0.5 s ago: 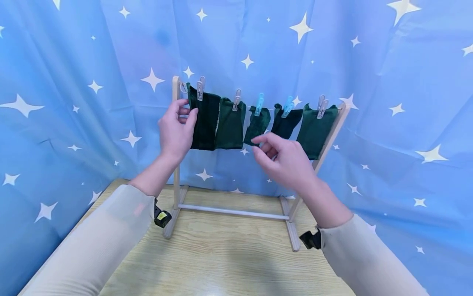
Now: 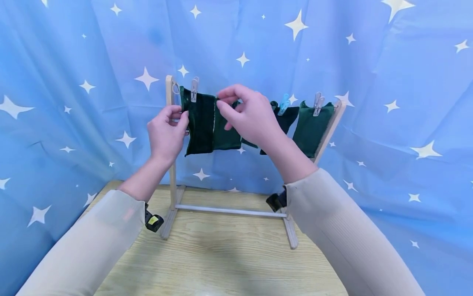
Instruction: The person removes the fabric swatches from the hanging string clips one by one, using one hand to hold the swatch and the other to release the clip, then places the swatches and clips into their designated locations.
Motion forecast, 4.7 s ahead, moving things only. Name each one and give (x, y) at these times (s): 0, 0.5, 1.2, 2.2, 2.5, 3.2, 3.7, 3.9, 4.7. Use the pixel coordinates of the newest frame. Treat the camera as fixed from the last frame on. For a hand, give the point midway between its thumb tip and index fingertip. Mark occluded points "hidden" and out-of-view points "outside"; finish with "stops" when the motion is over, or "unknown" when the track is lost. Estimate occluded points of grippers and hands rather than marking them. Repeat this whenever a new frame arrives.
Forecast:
dark green fabric swatch: (200, 122) (198, 126) (198, 129) (190, 119) (193, 122) (185, 147) (182, 157) (177, 162) (151, 190)
clear gray clothespin: (194, 90) (194, 90) (193, 87) (196, 92) (202, 87) (248, 123) (282, 150) (289, 158) (309, 192)
left hand: (192, 110) (189, 113) (188, 114) (184, 107) (186, 106) (185, 120) (182, 129) (177, 134) (151, 162)
right hand: (223, 100) (200, 78) (195, 80) (202, 89) (210, 85) (260, 121) (293, 149) (300, 158) (320, 193)

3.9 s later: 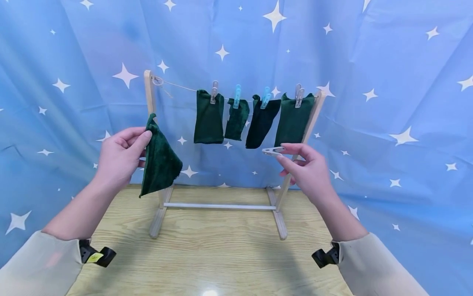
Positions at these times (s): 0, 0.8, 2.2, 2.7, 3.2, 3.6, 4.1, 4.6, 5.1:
dark green fabric swatch: (159, 162) (135, 192) (111, 215) (110, 218) (110, 217) (111, 215) (114, 216) (110, 216) (108, 219)
clear gray clothespin: (273, 151) (295, 183) (313, 215) (310, 214) (304, 213) stops
left hand: (157, 133) (133, 163) (115, 196) (116, 198) (115, 196) (116, 195) (120, 196) (112, 192) (107, 197)
right hand: (284, 151) (306, 184) (323, 215) (320, 214) (315, 215) stops

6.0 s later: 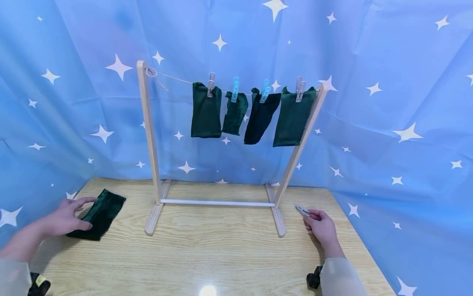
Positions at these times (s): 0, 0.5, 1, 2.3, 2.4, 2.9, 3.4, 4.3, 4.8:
dark green fabric swatch: (101, 215) (101, 213) (100, 216) (101, 208) (100, 208) (99, 208) (98, 211) (90, 221) (90, 221)
left hand: (98, 212) (100, 215) (98, 215) (112, 209) (112, 209) (111, 209) (108, 206) (122, 190) (150, 179)
right hand: (313, 215) (313, 215) (313, 215) (313, 214) (314, 214) (314, 214) (313, 214) (315, 203) (296, 183)

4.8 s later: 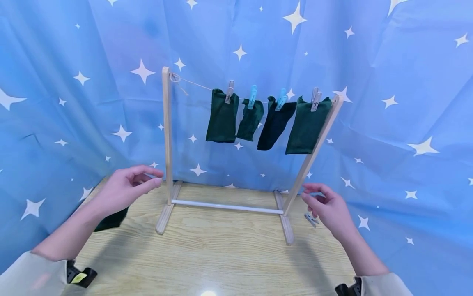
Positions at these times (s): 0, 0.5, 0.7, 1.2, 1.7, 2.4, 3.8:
clear gray clothespin: (230, 91) (230, 91) (230, 91) (230, 91) (230, 91) (230, 92) (245, 87)
left hand: (167, 179) (195, 152) (204, 139) (215, 113) (223, 103) (223, 105) (220, 106)
right hand: (308, 190) (285, 153) (271, 135) (245, 90) (232, 79) (230, 87) (255, 81)

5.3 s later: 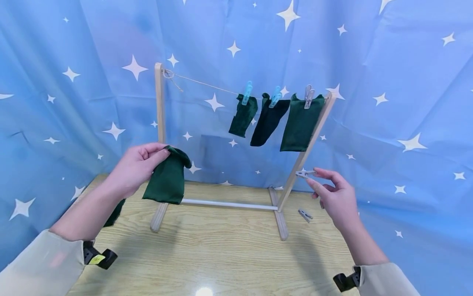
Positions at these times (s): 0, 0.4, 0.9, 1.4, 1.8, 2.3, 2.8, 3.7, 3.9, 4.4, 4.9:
green fabric swatch: (167, 177) (150, 197) (134, 206) (130, 207) (133, 206) (138, 208) (137, 208) (142, 205) stops
clear gray clothespin: (305, 173) (315, 191) (318, 204) (326, 216) (325, 220) (325, 220) (323, 220) (323, 218) (323, 218) (320, 217) (317, 216)
left hand: (178, 151) (169, 172) (150, 180) (139, 185) (139, 187) (142, 192) (136, 196) (149, 207) (149, 206) (150, 210) unknown
right hand: (316, 174) (324, 189) (330, 202) (336, 215) (336, 220) (336, 222) (334, 224) (331, 222) (332, 223) (330, 221) (329, 220)

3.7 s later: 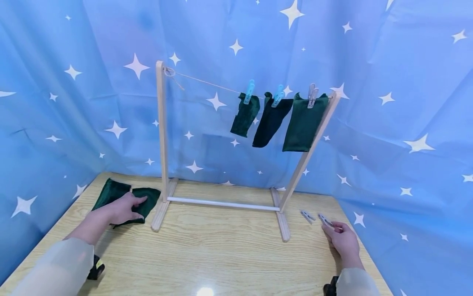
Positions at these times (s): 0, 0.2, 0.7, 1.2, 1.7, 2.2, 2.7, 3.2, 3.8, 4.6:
right hand: (335, 224) (335, 225) (334, 223) (332, 222) (332, 222) (332, 221) (332, 221) (339, 222) (341, 195) (291, 126)

